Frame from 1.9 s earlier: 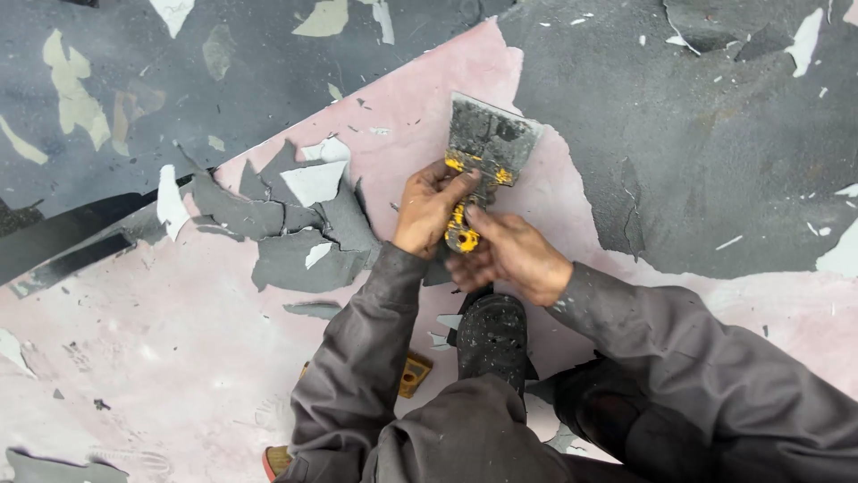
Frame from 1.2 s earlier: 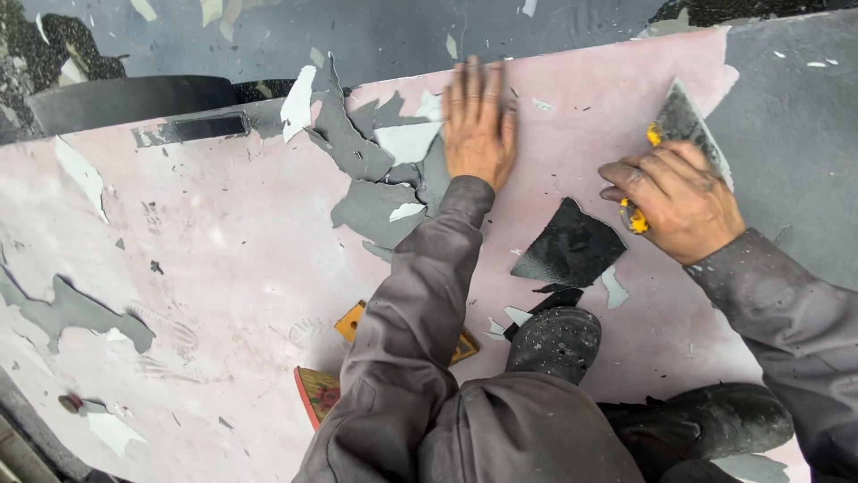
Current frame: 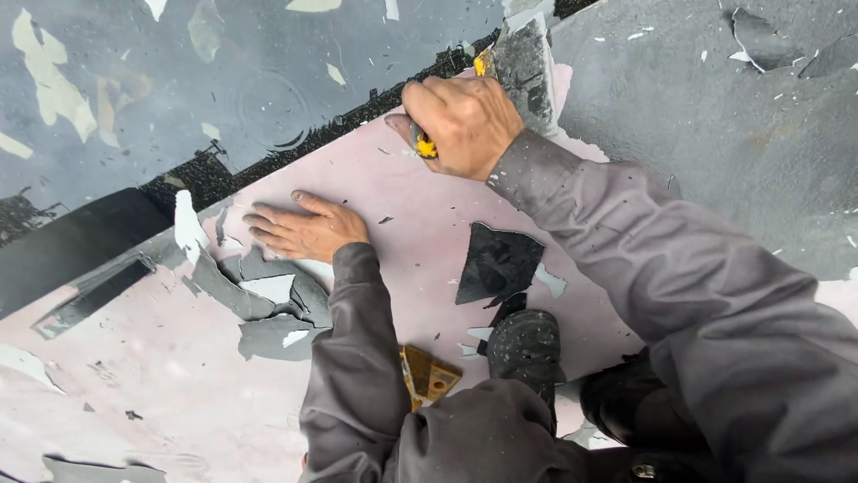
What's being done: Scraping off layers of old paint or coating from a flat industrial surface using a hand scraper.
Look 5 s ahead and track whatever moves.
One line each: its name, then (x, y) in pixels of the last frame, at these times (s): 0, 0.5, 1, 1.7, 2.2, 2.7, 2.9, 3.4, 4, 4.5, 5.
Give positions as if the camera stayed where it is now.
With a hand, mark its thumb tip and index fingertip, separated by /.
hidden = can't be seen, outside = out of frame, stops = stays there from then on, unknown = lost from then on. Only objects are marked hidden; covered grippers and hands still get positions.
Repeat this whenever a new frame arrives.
wide metal scraper with yellow and black handle: (501, 86) (527, 81) (482, 102) (484, 74) (532, 60) (484, 98) (487, 92) (497, 82) (546, 57) (461, 125) (519, 63)
right hand: (398, 138)/(429, 132) (419, 133)/(448, 125) (390, 153)/(410, 146) (380, 120)/(394, 117) (407, 94)/(425, 91) (389, 133)/(410, 122) (394, 108)/(416, 105) (407, 103)/(422, 99) (448, 90)/(463, 89) (385, 145)/(403, 139) (422, 96)/(440, 94)

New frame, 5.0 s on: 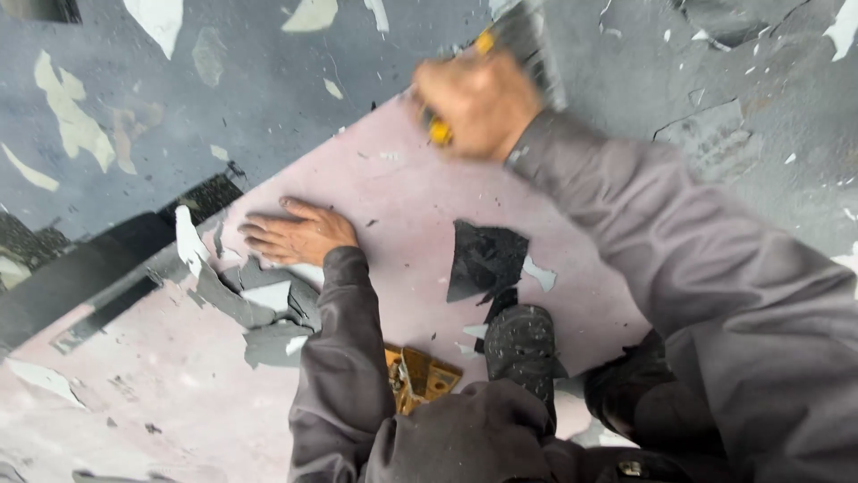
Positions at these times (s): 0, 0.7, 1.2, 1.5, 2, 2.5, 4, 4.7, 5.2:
wide metal scraper with yellow and black handle: (507, 59) (487, 60) (444, 103) (445, 108) (461, 104) (440, 114) (482, 120) (475, 132) (504, 154)
left hand: (286, 209)/(248, 228) (285, 212)/(248, 228) (279, 216)/(242, 234) (274, 213)/(237, 233) (267, 205)/(228, 225) (273, 205)/(233, 224) (264, 195)/(226, 211) (259, 184)/(220, 201) (254, 187)/(215, 205)
right hand: (412, 101)/(430, 98) (390, 91)/(412, 91) (341, 115)/(367, 109) (329, 131)/(355, 125) (357, 140)/(378, 135) (387, 126)/(403, 121) (384, 187)/(402, 184) (401, 164)/(418, 163) (432, 221)/(443, 218)

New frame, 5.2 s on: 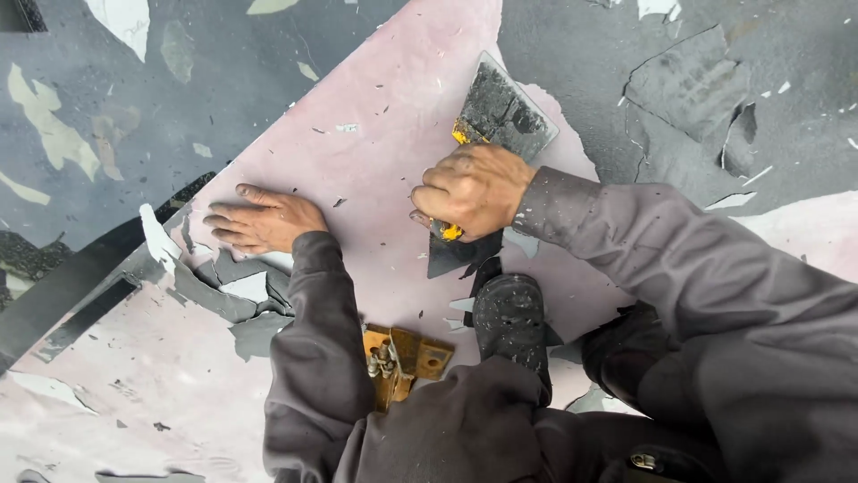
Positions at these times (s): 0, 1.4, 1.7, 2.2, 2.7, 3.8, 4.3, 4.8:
wide metal scraper with yellow and black handle: (493, 131) (798, 227) (755, 237) (846, 231) (820, 175) (787, 196) outside (798, 207)
left hand: (241, 188)/(207, 209) (549, 142)/(544, 100) (609, 118)/(605, 72) (619, 122)/(600, 70) (610, 115)/(593, 65) (601, 105)/(585, 56) (616, 93)/(607, 44) (649, 163)/(635, 163)
right hand: (423, 211)/(434, 207) outside/(851, 272) (816, 286)/(788, 277) outside/(855, 267) outside/(841, 236) (848, 209)/(808, 209) outside (813, 251)/(790, 232)

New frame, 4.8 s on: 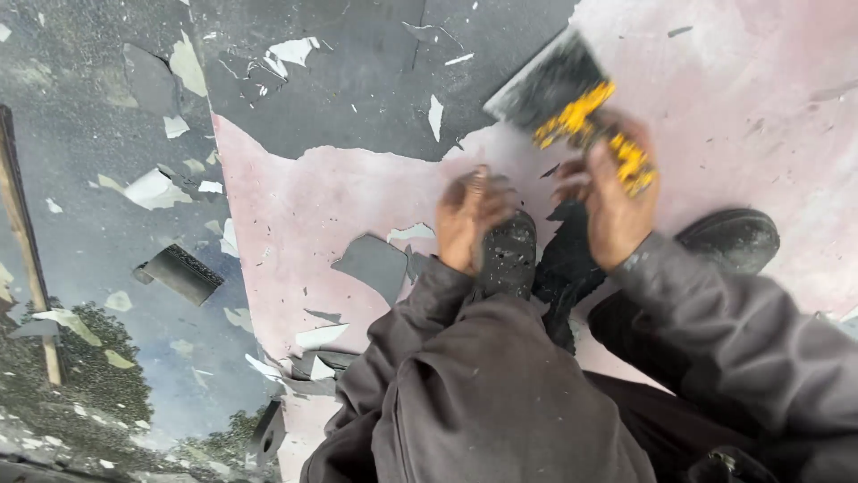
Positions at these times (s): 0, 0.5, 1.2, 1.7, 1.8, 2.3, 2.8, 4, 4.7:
wide metal scraper with yellow and black handle: (574, 113) (540, 193) (587, 173) (592, 151) (565, 98) (601, 159) (596, 92) (601, 123) (565, 104)
left hand: (452, 178)/(458, 173) (513, 165)/(521, 168) (558, 128)/(567, 141) (555, 102)/(565, 109) (529, 69)/(544, 85) (561, 115)/(569, 122) (564, 38)/(571, 62) (575, 50)/(578, 73) (527, 68)/(547, 76)
right hand: (618, 146)/(611, 123) (534, 212)/(530, 220) (568, 175)/(550, 186) (576, 142)/(590, 125) (559, 112)/(575, 98) (602, 151)/(580, 174) (595, 83)/(572, 105) (616, 79)/(593, 103) (566, 110)/(553, 126)

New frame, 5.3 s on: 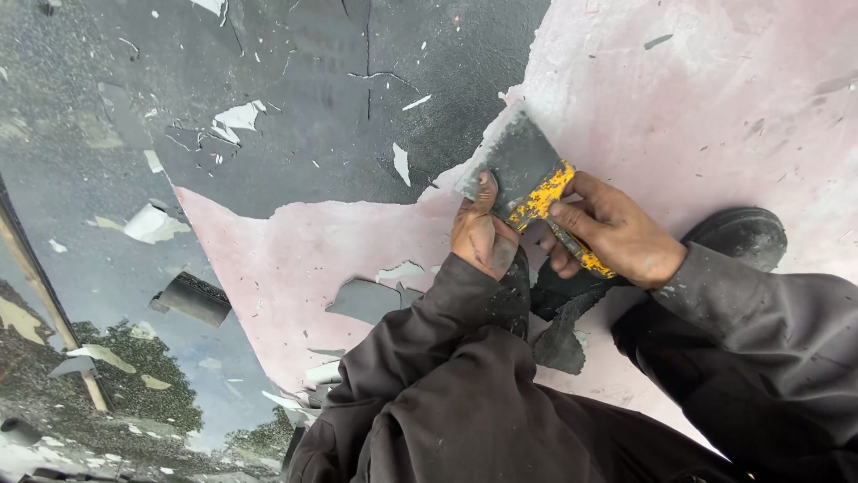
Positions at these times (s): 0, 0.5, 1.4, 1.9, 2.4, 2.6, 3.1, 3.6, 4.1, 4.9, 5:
wide metal scraper with yellow and black handle: (536, 193) (539, 184) (455, 215) (518, 205) (517, 201) (527, 187) (514, 195) (498, 206) (462, 148) (484, 226) (484, 227)
left hand: (485, 174)/(506, 167) (482, 175)/(500, 175) (404, 215)/(432, 200) (472, 186)/(493, 185) (472, 182)/(489, 186) (475, 180)/(494, 187) (469, 175)/(488, 180) (456, 176)/(470, 190) (426, 132)/(440, 161) (456, 217)/(466, 212) (454, 216)/(463, 213)
right hand: (556, 204)/(543, 207) (560, 198)/(551, 203) (471, 234)/(473, 224) (520, 238)/(521, 235) (517, 231)/(517, 228) (528, 215)/(526, 210) (518, 221)/(515, 216) (494, 232)/(495, 231) (458, 182)/(458, 188) (486, 255)/(493, 254) (478, 258)/(486, 256)

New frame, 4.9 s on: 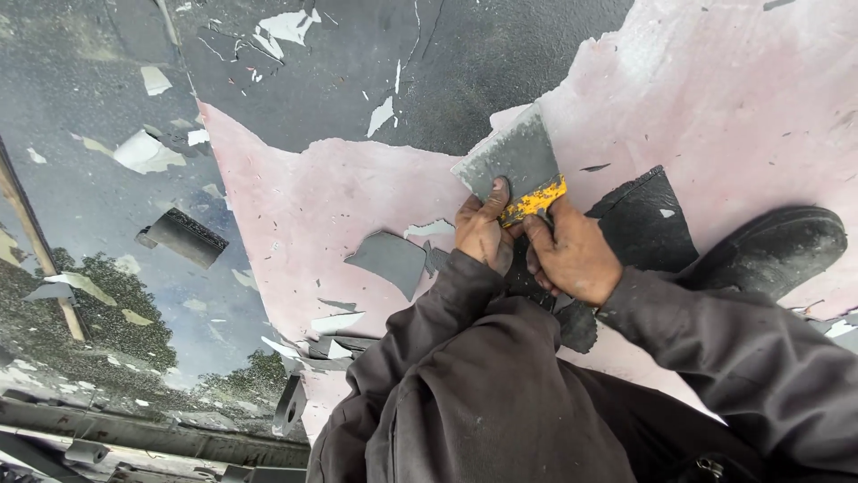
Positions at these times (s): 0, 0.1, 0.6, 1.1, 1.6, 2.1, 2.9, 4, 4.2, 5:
wide metal scraper with yellow and black handle: (530, 193) (530, 195) (445, 160) (499, 214) (506, 202) (500, 205) (485, 198) (483, 205) (476, 203) (446, 185)
left hand: (499, 180)/(507, 178) (497, 179)/(503, 178) (428, 134)/(436, 145) (474, 198)/(483, 191) (474, 185)/(485, 193) (470, 180)/(478, 181) (457, 171)/(453, 163) (449, 177)/(464, 180) (446, 168)/(457, 170) (422, 141)/(430, 142)
right hand: (532, 223)/(538, 224) (523, 225)/(530, 225) (456, 194)/(459, 191) (503, 236)/(519, 218) (503, 220)/(526, 206) (497, 220)/(522, 203) (479, 216)/(501, 194) (475, 216)/(491, 209) (466, 213)/(483, 210) (430, 194)/(446, 194)

